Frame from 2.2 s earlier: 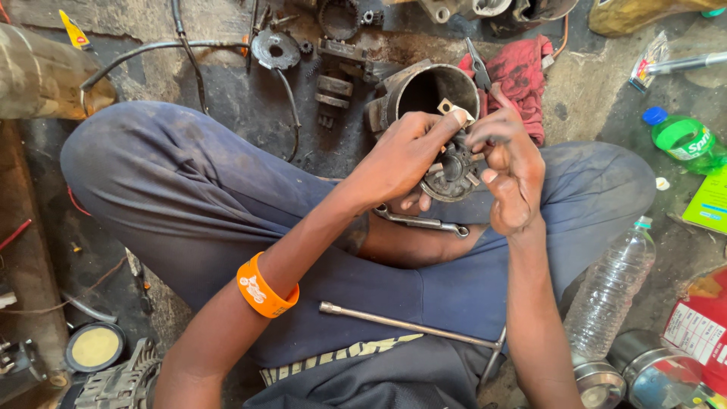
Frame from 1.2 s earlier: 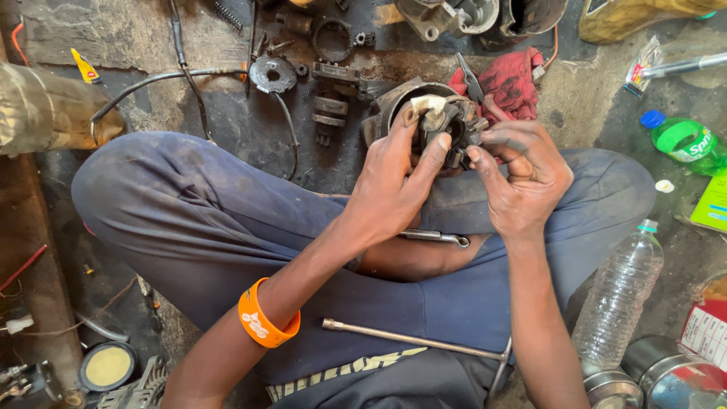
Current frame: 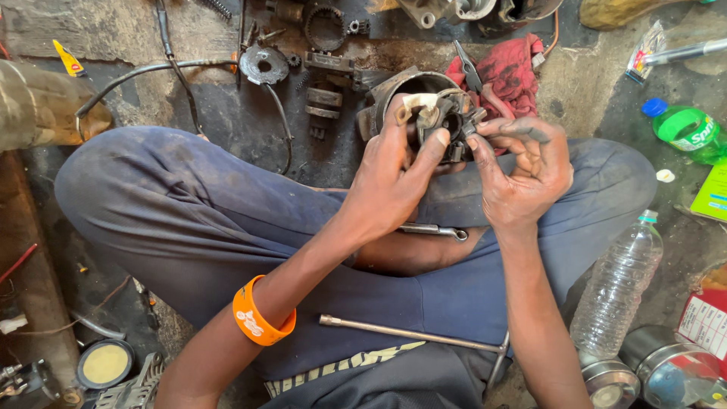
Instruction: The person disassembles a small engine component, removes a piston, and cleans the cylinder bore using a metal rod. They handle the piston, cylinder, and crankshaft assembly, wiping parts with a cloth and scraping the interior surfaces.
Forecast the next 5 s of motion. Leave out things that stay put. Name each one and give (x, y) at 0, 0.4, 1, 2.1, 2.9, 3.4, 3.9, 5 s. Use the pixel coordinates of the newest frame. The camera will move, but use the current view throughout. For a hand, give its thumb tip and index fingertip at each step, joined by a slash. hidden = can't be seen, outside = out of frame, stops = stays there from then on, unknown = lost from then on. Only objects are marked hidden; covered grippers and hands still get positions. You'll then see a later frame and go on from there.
round metal brush holder with white tab: (448, 126) (453, 125) (447, 129) (452, 122) (452, 124) (460, 124) (462, 128) (455, 138)
left hand: (441, 135)/(429, 101) (452, 145)/(437, 115) (442, 122)/(455, 110) (441, 125)/(446, 103) (444, 142)/(436, 112) (452, 145)/(446, 109) (460, 156)/(446, 128) (461, 165)/(435, 138)
right hand: (475, 138)/(509, 125) (483, 135)/(518, 128) (493, 135)/(517, 130) (489, 140)/(495, 134) (470, 139)/(480, 133) (477, 142)/(484, 132) (484, 138)/(483, 127) (475, 139)/(486, 119)

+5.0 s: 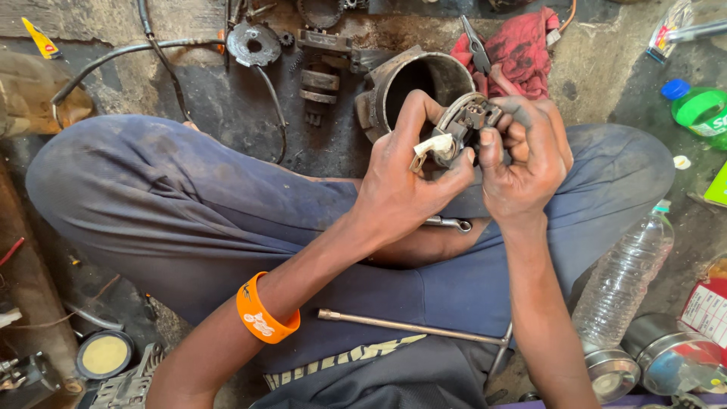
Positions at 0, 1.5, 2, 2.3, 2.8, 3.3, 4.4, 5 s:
round metal brush holder with white tab: (463, 126) (461, 116) (464, 116) (464, 116) (465, 116) (457, 122) (457, 122) (452, 117)
left hand: (470, 156)/(442, 127) (446, 116)/(456, 100) (452, 123)/(464, 105) (447, 123)/(464, 105) (448, 126)/(462, 103) (443, 120)/(456, 119) (442, 109)/(447, 142) (447, 119)/(451, 119)
right hand: (486, 126)/(498, 104) (475, 154)/(482, 126) (474, 140)/(492, 129) (484, 148)/(496, 117) (492, 141)/(496, 129) (483, 148)/(481, 128) (489, 138)/(499, 118) (475, 150)/(498, 107)

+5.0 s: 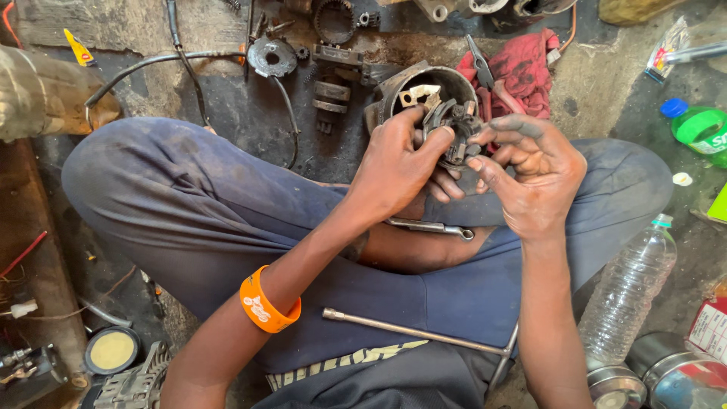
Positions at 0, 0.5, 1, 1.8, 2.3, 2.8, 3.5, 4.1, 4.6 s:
left hand: (450, 131)/(454, 132) (436, 137)/(455, 118) (447, 133)/(452, 133) (450, 140)/(437, 104) (442, 135)/(447, 129) (442, 137)/(450, 123) (452, 141)/(450, 96) (454, 146)/(454, 111) (459, 158)/(461, 105)
right hand: (476, 161)/(499, 122) (476, 164)/(528, 136) (487, 145)/(503, 138) (484, 146)/(500, 139) (485, 158)/(496, 141) (478, 158)/(488, 142) (479, 146)/(490, 134) (480, 149)/(506, 164) (478, 152)/(505, 160)

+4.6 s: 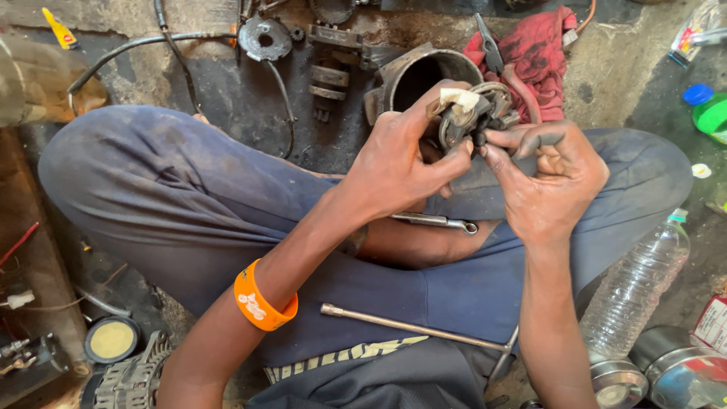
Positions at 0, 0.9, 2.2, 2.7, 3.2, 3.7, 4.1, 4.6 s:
left hand: (470, 150)/(473, 92) (469, 148)/(475, 98) (466, 139)/(469, 98) (470, 140)/(475, 91) (471, 135)/(469, 92) (464, 131)/(467, 82) (449, 115)/(469, 81) (473, 107)/(483, 102)
right hand: (490, 143)/(519, 152) (491, 146)/(504, 138) (464, 161)/(492, 133) (468, 164)/(481, 135) (466, 155)/(519, 151) (474, 163)/(541, 103) (461, 166)/(517, 82) (470, 138)/(486, 111)

